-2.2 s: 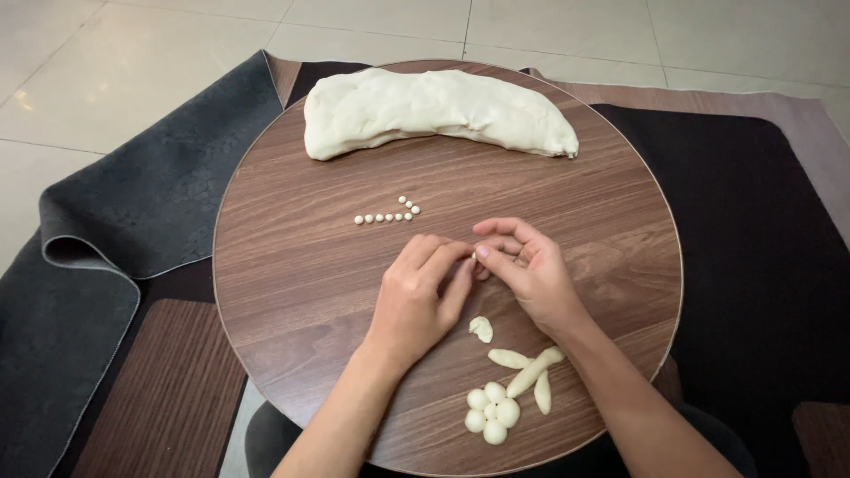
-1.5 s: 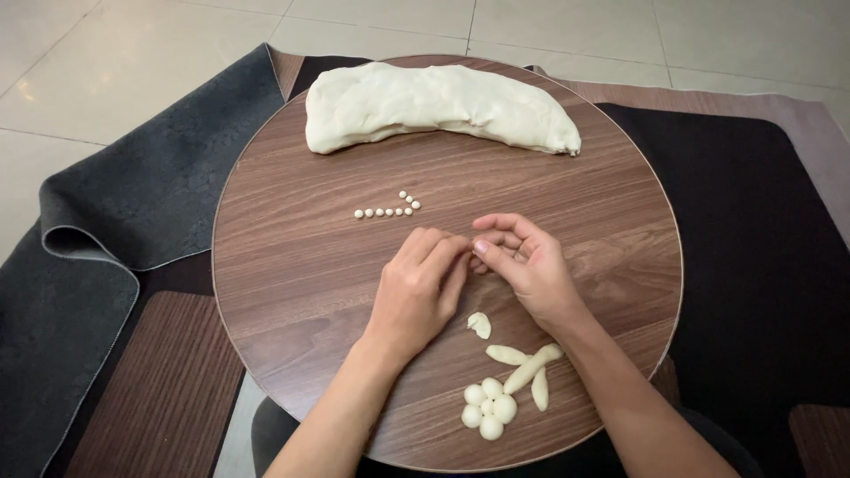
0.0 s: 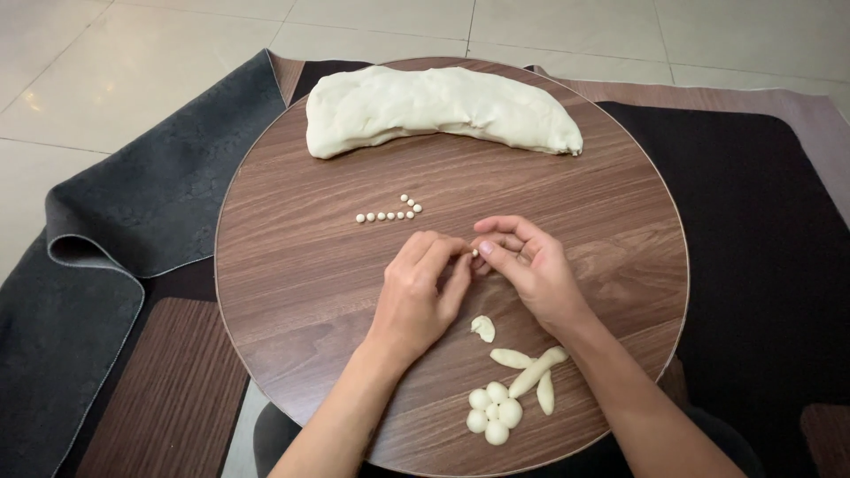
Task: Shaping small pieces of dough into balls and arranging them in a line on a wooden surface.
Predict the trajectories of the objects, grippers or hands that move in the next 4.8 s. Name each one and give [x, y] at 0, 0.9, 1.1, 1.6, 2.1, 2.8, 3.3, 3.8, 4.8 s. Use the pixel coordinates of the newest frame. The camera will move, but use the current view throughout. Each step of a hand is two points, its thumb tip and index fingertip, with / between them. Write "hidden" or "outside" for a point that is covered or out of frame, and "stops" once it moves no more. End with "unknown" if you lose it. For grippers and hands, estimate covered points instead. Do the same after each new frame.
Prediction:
small dough piece: [475, 252] [476, 253] [476, 254] [475, 251] [469, 249] [413, 218] stops
left hand: [467, 257]/[470, 253] [469, 258]/[472, 252] [466, 260]/[471, 255] [467, 258]/[470, 255] [421, 242]/[426, 228] [328, 227]/[327, 212] stops
right hand: [482, 246]/[478, 222] [480, 253]/[479, 224] [482, 251]/[479, 224] [483, 251]/[482, 222] [471, 259]/[472, 241] [413, 219]/[406, 205] [413, 218]/[405, 219] [416, 220]/[408, 219] [421, 217]/[415, 214]

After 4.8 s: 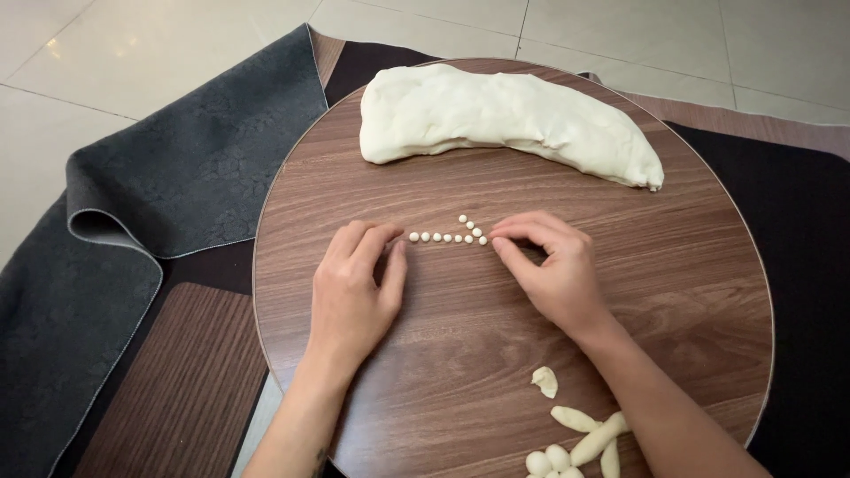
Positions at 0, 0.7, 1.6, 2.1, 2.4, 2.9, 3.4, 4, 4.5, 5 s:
flat dough scrap: [545, 381] [541, 363] [545, 304] [550, 310] [545, 382] [552, 371] stops
small dough piece: hidden hidden hidden hidden [521, 280] [536, 299] [545, 304] stops
left hand: [399, 244]/[402, 231] [461, 286]/[475, 268] [536, 303]/[549, 295] [534, 305]/[540, 298] [522, 287]/[516, 269] [534, 309]/[552, 296] [542, 309]/[548, 305] [537, 306]/[546, 302] [543, 311]/[552, 306] [544, 309]/[551, 303]
right hand: [494, 240]/[489, 237] [549, 376]/[549, 368] [539, 305]/[530, 292] [538, 314]/[530, 308] [515, 344]/[528, 359] [534, 306]/[531, 277] [547, 300]/[537, 282] [540, 307]/[536, 282] [543, 302]/[540, 279] [546, 301]/[543, 271]

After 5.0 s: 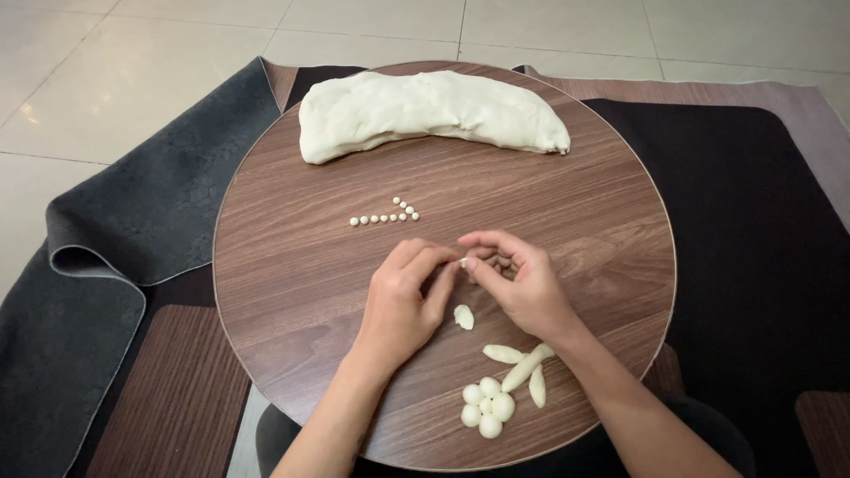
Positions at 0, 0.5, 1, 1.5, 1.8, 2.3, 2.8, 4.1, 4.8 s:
flat dough scrap: [464, 316] [464, 316] [469, 315] [464, 263] [466, 308] [471, 325] stops
small dough piece: [464, 263] [478, 264] [470, 251] [472, 244] [483, 235] [472, 238] [455, 238] stops
left hand: [455, 267]/[459, 260] [424, 249]/[426, 248] [459, 317]/[457, 307] [447, 274]/[456, 263] [463, 317]/[465, 304] [443, 325]/[461, 313] [444, 246]/[457, 227] [448, 249]/[454, 245] [448, 247]/[454, 246]
right hand: [467, 263]/[462, 239] [474, 259]/[465, 262] [484, 252]/[465, 252] [481, 252]/[471, 241] [488, 244]/[481, 229] [481, 247]/[473, 232] [460, 241]/[456, 228] stops

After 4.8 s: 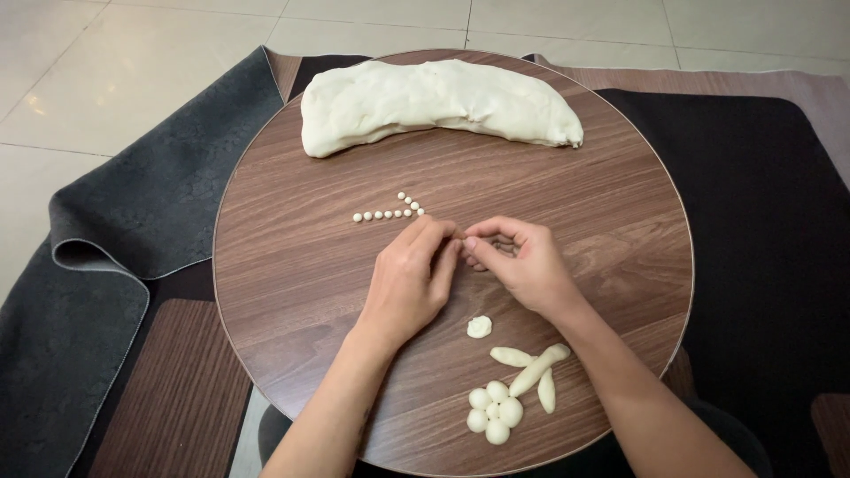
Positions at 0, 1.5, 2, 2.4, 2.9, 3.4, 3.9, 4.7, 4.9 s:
right hand: [469, 243]/[465, 230] [473, 236]/[466, 227] [474, 234]/[469, 224] [473, 240]/[475, 205] stops

